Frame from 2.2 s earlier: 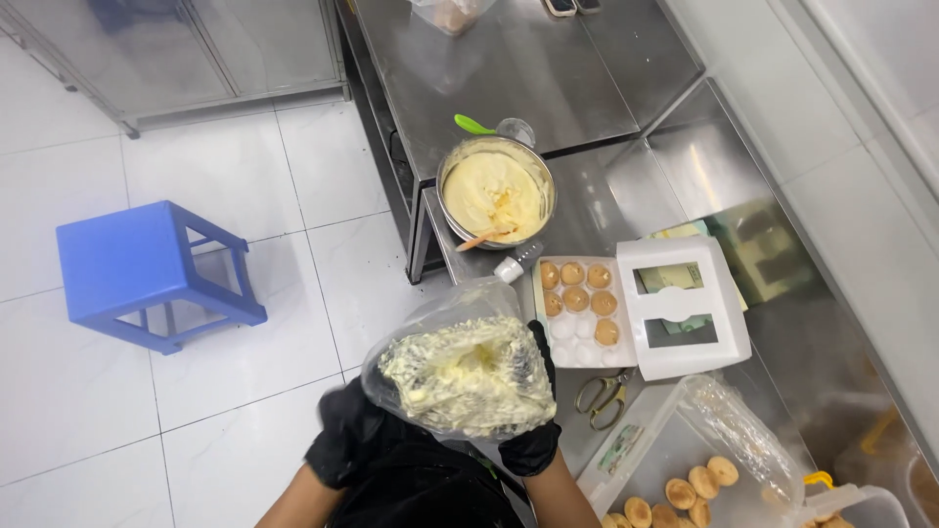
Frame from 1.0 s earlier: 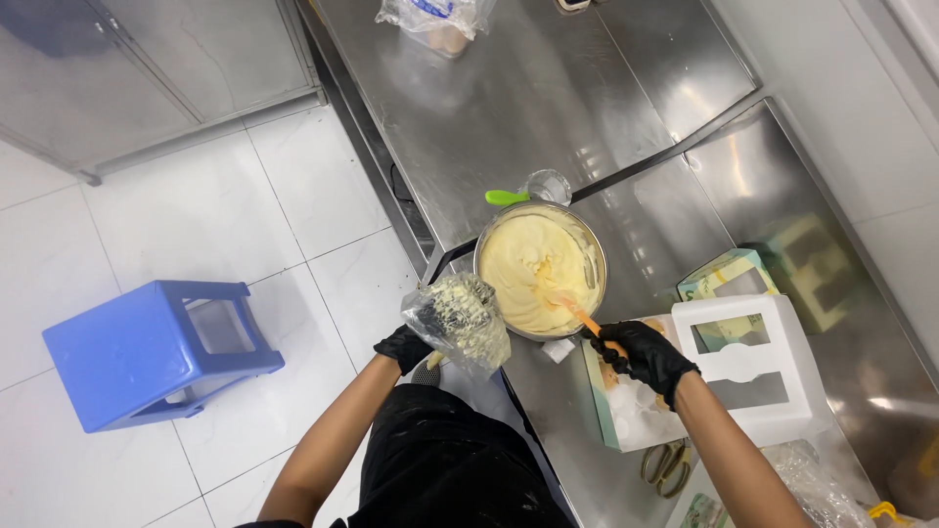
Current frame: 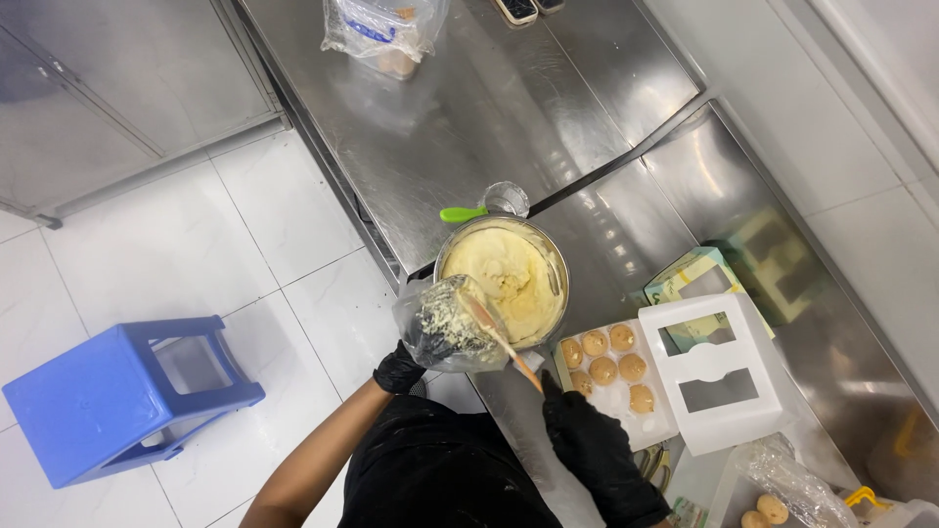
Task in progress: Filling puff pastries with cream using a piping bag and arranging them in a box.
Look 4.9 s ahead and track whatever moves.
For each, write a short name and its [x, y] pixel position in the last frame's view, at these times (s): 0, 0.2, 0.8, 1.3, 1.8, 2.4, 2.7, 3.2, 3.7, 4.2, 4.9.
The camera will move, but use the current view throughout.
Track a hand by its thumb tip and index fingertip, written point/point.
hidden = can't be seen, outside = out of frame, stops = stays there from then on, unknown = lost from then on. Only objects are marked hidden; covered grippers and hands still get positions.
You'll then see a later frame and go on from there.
clear piping bag of cream: [449, 326] [443, 347] [430, 318] [430, 321] [424, 318] [421, 313] [423, 320] [443, 322] [411, 334] [426, 317] [432, 316]
orange-handled spatula: [506, 348] [498, 393] [522, 299] [515, 286] [546, 293] [504, 291] [526, 302] [503, 365] [549, 340] [492, 307] [490, 378]
left hand: [445, 313]/[462, 296] [445, 337]/[473, 321] [389, 331]/[399, 301] [408, 336]/[405, 296] [417, 332]/[409, 292] [414, 304]/[414, 280] [424, 323]/[413, 289] [454, 356]/[443, 282] [400, 323]/[407, 300] [399, 288]/[420, 280] [427, 320]/[436, 287]
right hand: [552, 417]/[547, 372] [561, 460]/[540, 409] [539, 314]/[542, 330] [542, 323]/[524, 319] [567, 329]/[569, 306] [529, 311]/[515, 312] [552, 339]/[537, 329] [560, 431]/[541, 376] [607, 385]/[589, 346] [514, 334]/[498, 334] [528, 430]/[525, 396]

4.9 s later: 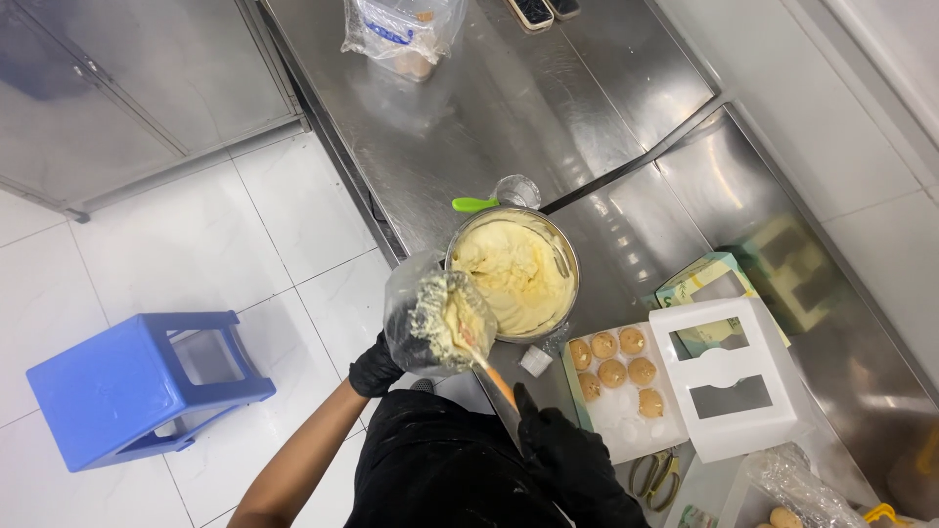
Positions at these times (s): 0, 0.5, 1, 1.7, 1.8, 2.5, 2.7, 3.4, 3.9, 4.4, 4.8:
clear piping bag of cream: [437, 318] [429, 334] [433, 322] [441, 311] [430, 300] [503, 287] [537, 283] [574, 257] [593, 255] [573, 295] [581, 348]
orange-handled spatula: [489, 371] [534, 339] [497, 308] [502, 388] [530, 388] [569, 326] [578, 310] stops
left hand: [432, 322]/[443, 290] [419, 332]/[420, 300] [401, 294]/[432, 285] [438, 330]/[443, 288] [418, 317]/[418, 272] [489, 312]/[483, 269] [514, 318]/[513, 264] [547, 231]/[558, 224] [543, 248]/[540, 200] [405, 281]/[422, 267] [449, 406]/[466, 403]
right hand: [528, 434]/[527, 399] [589, 389]/[578, 365] [517, 342]/[508, 356] [568, 455]/[564, 443] [631, 441]/[611, 418] [592, 310]/[578, 311] [635, 285]/[642, 284] [580, 317]/[569, 298] [601, 219]/[574, 223] [588, 268]/[581, 262] [628, 334]/[608, 323]

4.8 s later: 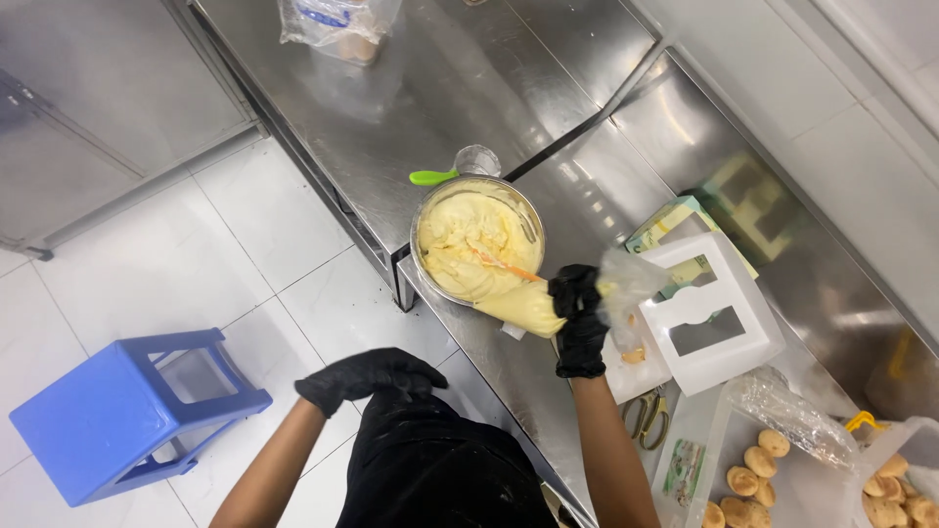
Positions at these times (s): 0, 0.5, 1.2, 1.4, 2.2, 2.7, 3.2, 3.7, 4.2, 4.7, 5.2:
clear piping bag of cream: [546, 305] [687, 454] outside outside outside outside outside outside [737, 506] outside outside
round golden puff pastry: hidden hidden hidden [722, 481] [722, 492] [702, 474] [706, 468] [699, 462] [666, 436] [677, 442] [681, 442]
left hand: [422, 381]/[441, 376] [652, 458]/[668, 409] [640, 442]/[644, 433] [732, 477]/[739, 488] [734, 470]/[745, 507] [707, 459]/[719, 478] [712, 451]/[726, 464] [703, 445]/[718, 456] [671, 419]/[679, 421] [684, 447]/[698, 432] [686, 439]/[699, 428]
right hand: [588, 283]/[568, 276] [779, 492]/[760, 431] outside outside outside outside outside outside [788, 520]/[773, 486] outside outside

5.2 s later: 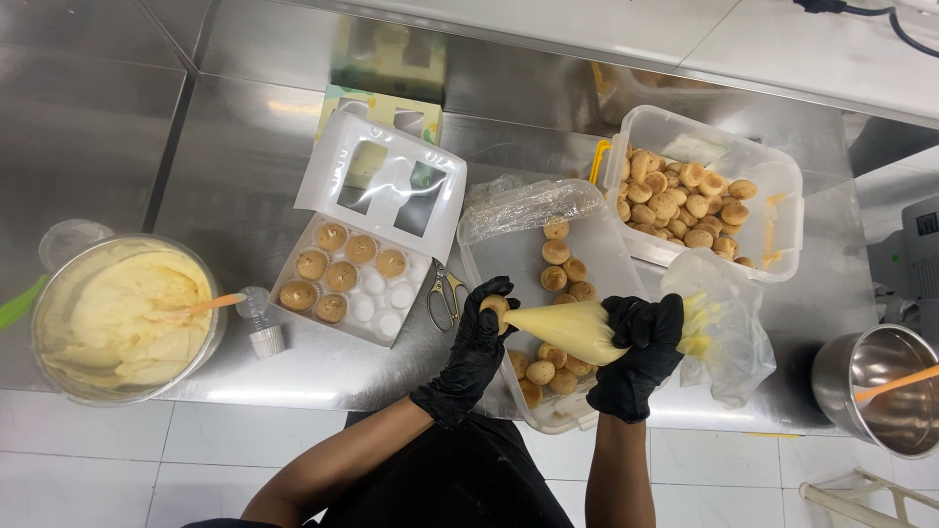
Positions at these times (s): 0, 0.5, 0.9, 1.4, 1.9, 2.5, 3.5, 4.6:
clear piping bag of cream: [590, 330] [591, 328] [591, 326] [584, 344] [609, 360] [653, 372] [643, 375] [644, 376]
round golden puff pastry: [494, 312] [497, 313] [497, 318] [380, 292] [370, 291] stops
left hand: [488, 313]/[502, 286] [487, 309]/[503, 281] [503, 339]/[505, 294] [400, 306]/[378, 274] [370, 305]/[372, 273] [367, 303]/[360, 271] [347, 299]/[346, 288] [355, 297]/[357, 272]
right hand: [677, 305]/[650, 338] [681, 303]/[659, 335] [653, 298]/[648, 324] [562, 355]/[587, 325] [589, 374]/[607, 347] [634, 374]/[651, 361] [621, 376]/[641, 362] [621, 377]/[642, 362]

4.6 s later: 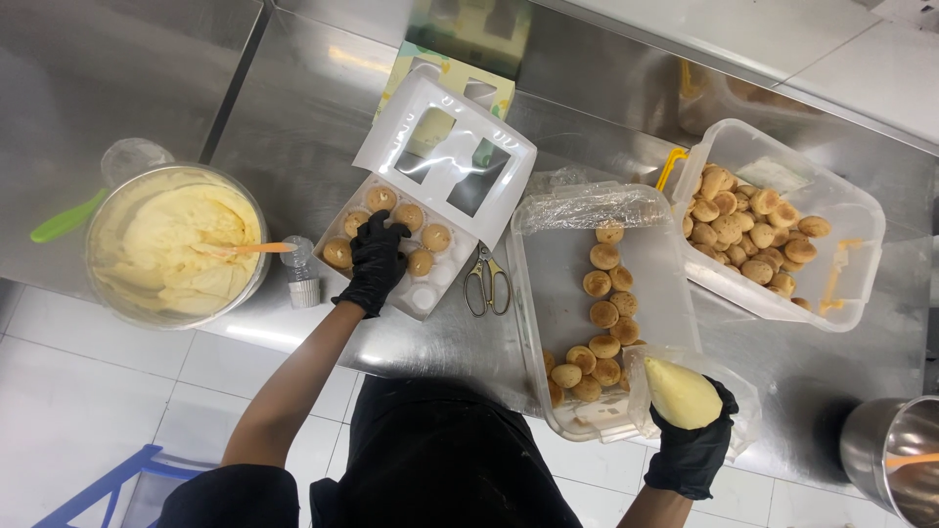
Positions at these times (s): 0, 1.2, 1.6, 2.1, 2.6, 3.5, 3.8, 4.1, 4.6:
clear piping bag of cream: [684, 395] [681, 401] [686, 398] [685, 397] [687, 400] [784, 428] [742, 429] [760, 423] [737, 422]
round pale puff pastry: [566, 375] [566, 375] [566, 375] [566, 375] [566, 375] [566, 375] [566, 375] [566, 375] [583, 342]
left hand: [402, 258]/[408, 235] [417, 266]/[417, 238] [414, 275]/[424, 248] [411, 267]/[419, 234] [418, 271]/[422, 230] [442, 237]/[441, 226] [435, 264]/[425, 254] [438, 260]/[441, 249] [571, 378]/[576, 364]
right hand: [659, 390]/[685, 379] [657, 395]/[682, 385] [664, 392]/[685, 382] [662, 389]/[685, 382] [670, 393]/[693, 384] [746, 408]/[798, 412] [797, 438]/[808, 441] [794, 436]/[803, 405] [815, 439]/[808, 423]

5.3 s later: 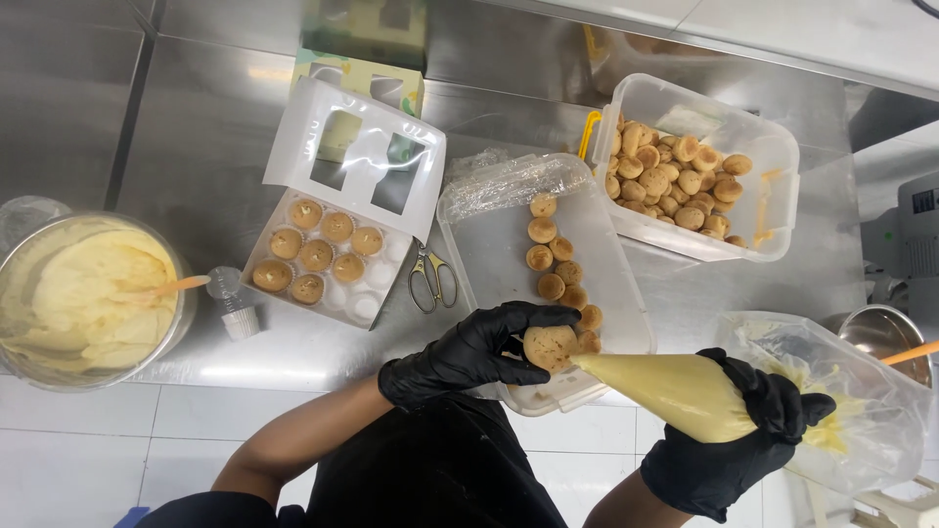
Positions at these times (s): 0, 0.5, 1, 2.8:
clear piping bag of cream: [694, 395] [666, 401] [619, 384] [599, 337]
round pale puff pastry: [550, 346] [528, 344] [525, 338] [425, 284]
left hand: [545, 382]/[570, 315] [534, 376]/[543, 310] [536, 365]/[539, 298] [441, 312]/[434, 261]
right hand: [828, 410]/[780, 449] [844, 453]/[745, 467] [729, 415]/[679, 435] [590, 333]/[609, 314]

